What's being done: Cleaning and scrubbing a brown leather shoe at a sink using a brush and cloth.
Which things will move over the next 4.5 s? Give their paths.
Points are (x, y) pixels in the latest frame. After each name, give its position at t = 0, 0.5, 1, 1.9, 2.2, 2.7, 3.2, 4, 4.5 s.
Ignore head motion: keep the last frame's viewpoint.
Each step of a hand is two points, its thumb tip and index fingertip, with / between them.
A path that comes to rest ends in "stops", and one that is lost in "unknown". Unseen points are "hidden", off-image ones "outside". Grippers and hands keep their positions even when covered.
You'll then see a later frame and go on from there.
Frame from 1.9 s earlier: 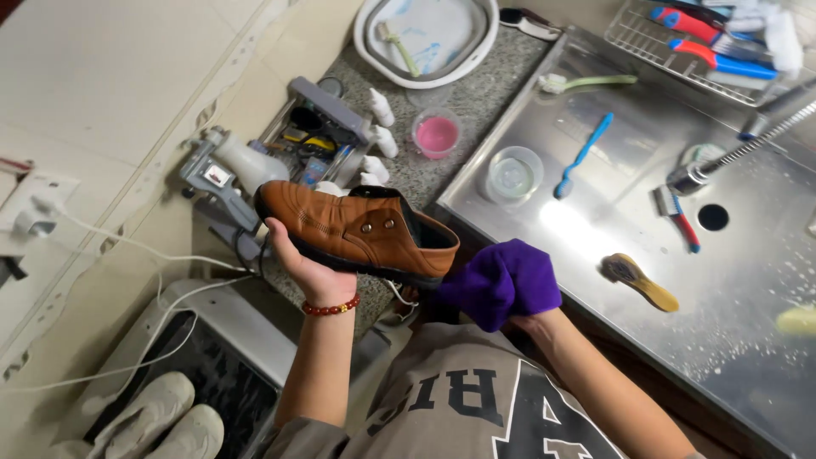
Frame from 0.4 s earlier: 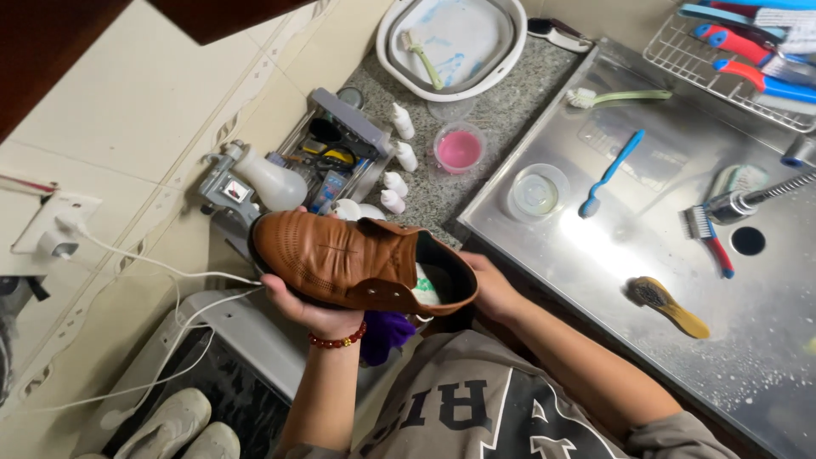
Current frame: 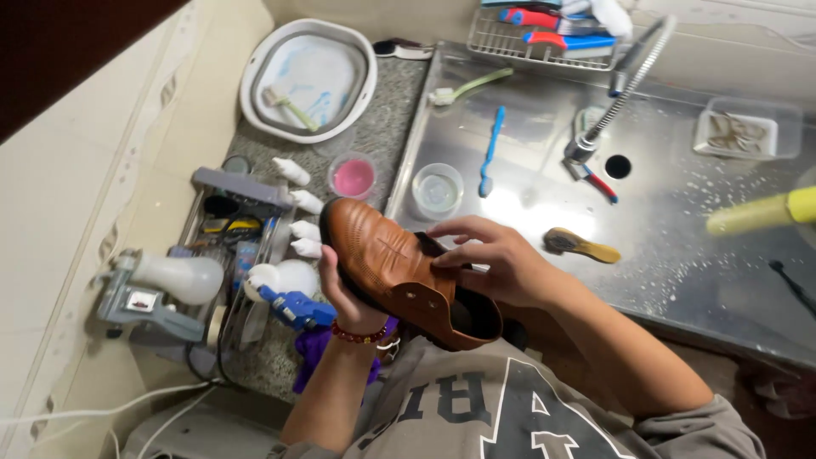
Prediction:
brown leather shoe: (405, 274) (518, 291) (522, 294) (536, 259) (583, 249) (546, 286) (532, 272) (520, 280) (519, 283)
yellow wooden shoe brush: (581, 246) (581, 246) (581, 246) (581, 246) (581, 246) (629, 242) (664, 165) (608, 177) (600, 193)
left hand: (320, 249)/(374, 221) (459, 201)/(509, 214) (490, 195)/(535, 222) (486, 191)/(542, 193) (577, 210)/(544, 165) (531, 253)/(522, 256) (498, 242)/(490, 246) (487, 252)/(478, 255) (488, 256)/(478, 259)
right hand: (463, 278)/(436, 255) (531, 236)/(526, 231) (549, 238)/(549, 230) (598, 244)/(580, 230) (620, 243)/(604, 233) (605, 234)/(605, 224) (651, 171)/(656, 164) (611, 178)/(608, 165) (606, 174)/(593, 178)

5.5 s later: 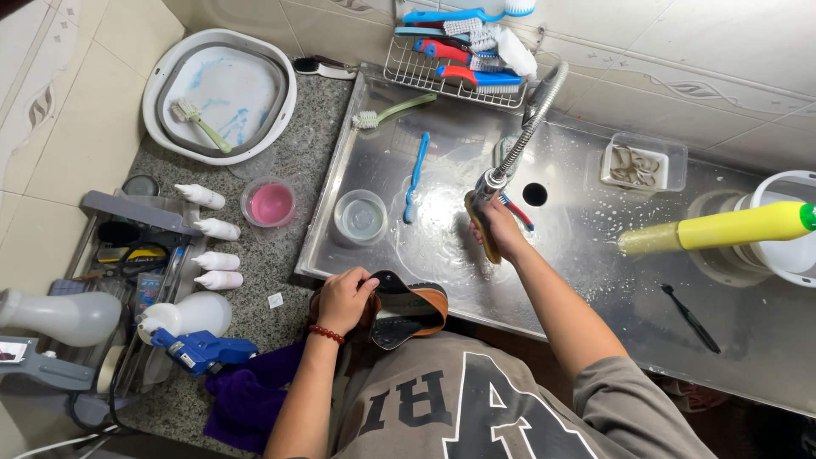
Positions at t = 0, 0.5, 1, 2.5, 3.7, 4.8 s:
yellow wooden shoe brush: (482, 226) (478, 221) (475, 225) (472, 233) (458, 229) (470, 230)
right hand: (483, 201)/(474, 206) (471, 186)/(465, 191) (467, 191)/(462, 193) (484, 183)/(463, 196) (459, 207)/(453, 198) (468, 193)/(458, 194)

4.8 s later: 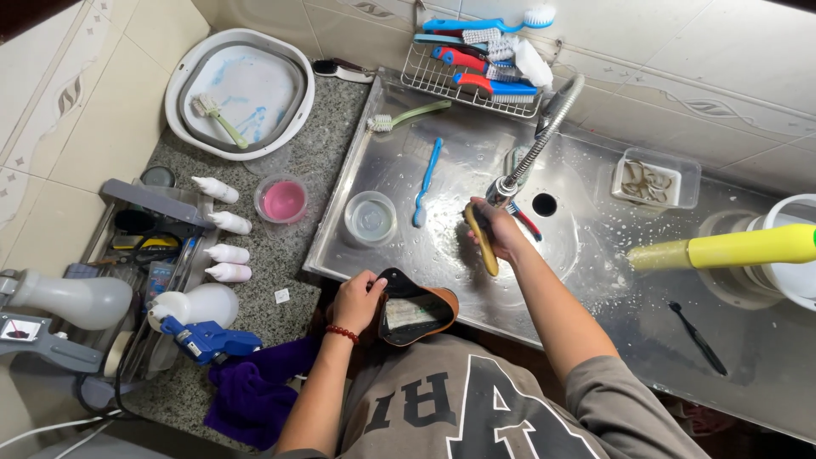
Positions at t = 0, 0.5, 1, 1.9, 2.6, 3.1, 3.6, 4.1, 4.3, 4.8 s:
yellow wooden shoe brush: (481, 237) (489, 235) (474, 234) (478, 238) (480, 237) (486, 240) (528, 215) (571, 189) (613, 171) (589, 201)
right hand: (481, 201)/(470, 202) (499, 187)/(478, 209) (472, 212)/(474, 184) (476, 210)/(470, 192) (466, 210)/(468, 197) (481, 193)/(472, 200) (510, 168)/(527, 123) (549, 152)/(570, 129) (611, 148)/(618, 120) (578, 204)/(607, 174)

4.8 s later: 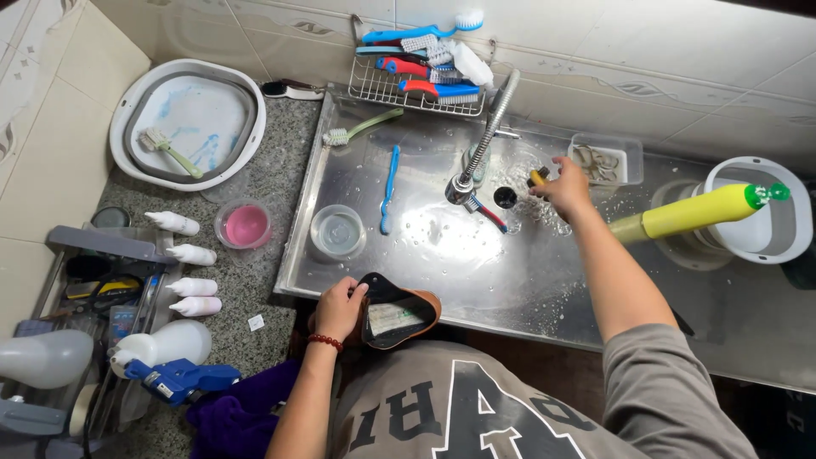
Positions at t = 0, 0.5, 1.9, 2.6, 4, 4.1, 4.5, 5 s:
brown leather shoe: (393, 314) (386, 302) (392, 283) (398, 272) (412, 296) (409, 296) (402, 291) (394, 311)
yellow wooden shoe brush: (543, 181) (617, 152) (567, 213) (582, 200) (610, 153) (614, 145) (622, 143) (624, 129)
left hand: (365, 283)/(358, 285) (368, 274)/(362, 275) (389, 269)/(376, 261) (395, 282)/(383, 255) (407, 302)/(395, 274) (407, 300)/(393, 276) (418, 304)/(402, 298) (396, 317)/(368, 314)
right hand: (533, 185)/(556, 153) (605, 139)/(594, 137) (566, 219)/(580, 204) (586, 208)/(597, 194) (616, 162)/(617, 148) (621, 157)/(623, 144) (627, 160)/(632, 149) (629, 141)/(639, 124)

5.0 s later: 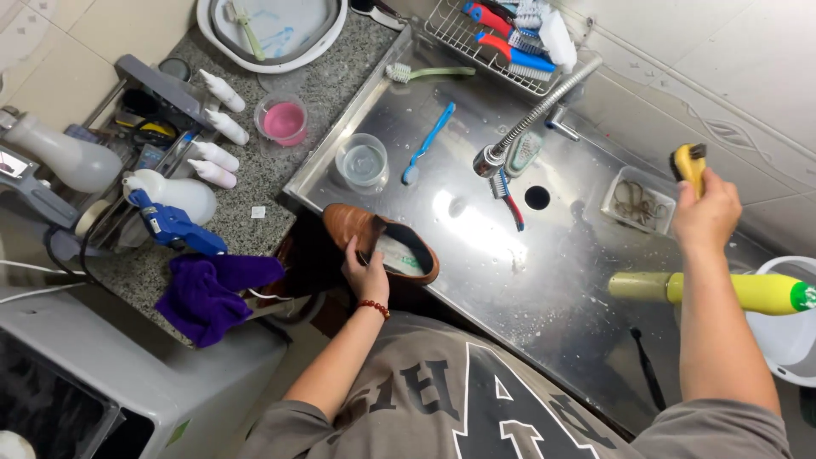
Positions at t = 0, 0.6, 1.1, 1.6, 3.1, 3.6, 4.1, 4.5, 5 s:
brown leather shoe: (380, 244) (372, 239) (370, 223) (366, 219) (379, 207) (373, 216) (376, 208) (363, 185) (371, 165)
yellow wooden shoe brush: (690, 171) (703, 199) (733, 167) (689, 182) (426, 221) (418, 216) (417, 234) (397, 225) (392, 213)
left hand: (379, 249)/(355, 235) (378, 226)/(364, 209) (369, 207)/(363, 202) (384, 228)/(379, 216) (395, 247)/(390, 216) (377, 270)/(371, 263) (382, 238)/(387, 237) (382, 236)/(387, 222) (389, 231)/(390, 216)
right hand: (688, 185)/(708, 172) (684, 209)/(704, 202) (714, 187)/(741, 175) (689, 199)/(708, 190) (415, 234)/(420, 236) (402, 238)/(410, 229) (416, 250)/(427, 225) (402, 243)/(406, 214) (400, 237)/(408, 207)

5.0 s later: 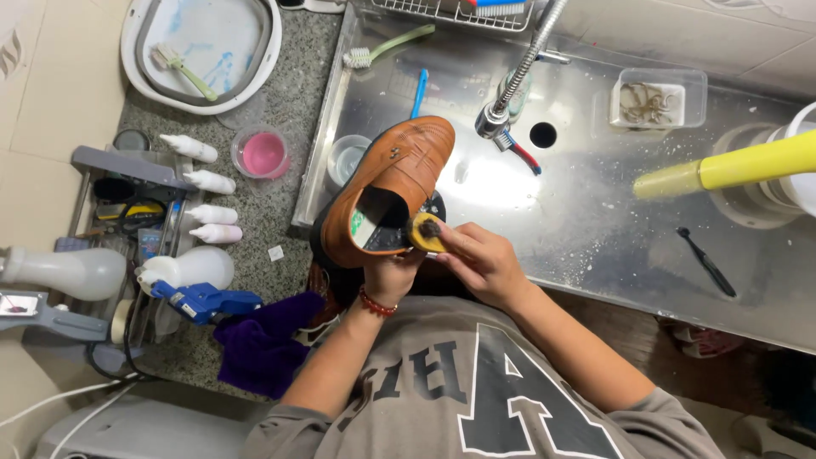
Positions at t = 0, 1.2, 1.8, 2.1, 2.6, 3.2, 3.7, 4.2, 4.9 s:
brown leather shoe: (385, 194) (406, 190) (430, 201) (424, 188) (419, 189) (400, 176) (421, 202) (435, 207) (409, 181)
yellow wooden shoe brush: (430, 235) (471, 220) (482, 227) (463, 209) (472, 214) (453, 230) (449, 263) (469, 264) (455, 228)
left hand: (431, 249)/(425, 234) (442, 241)/(442, 226) (457, 245)/(448, 215) (459, 242)/(444, 208) (446, 229)/(439, 197) (405, 239)/(399, 217) (402, 236)/(399, 216) (441, 236)/(441, 211) (455, 249)/(455, 230)
right hand: (447, 254)/(443, 223) (474, 246)/(475, 217) (481, 253)/(475, 222) (475, 239)/(475, 211) (476, 245)/(471, 215) (477, 259)/(471, 227) (474, 279)/(464, 258) (481, 287)/(471, 267) (474, 256)/(470, 219)

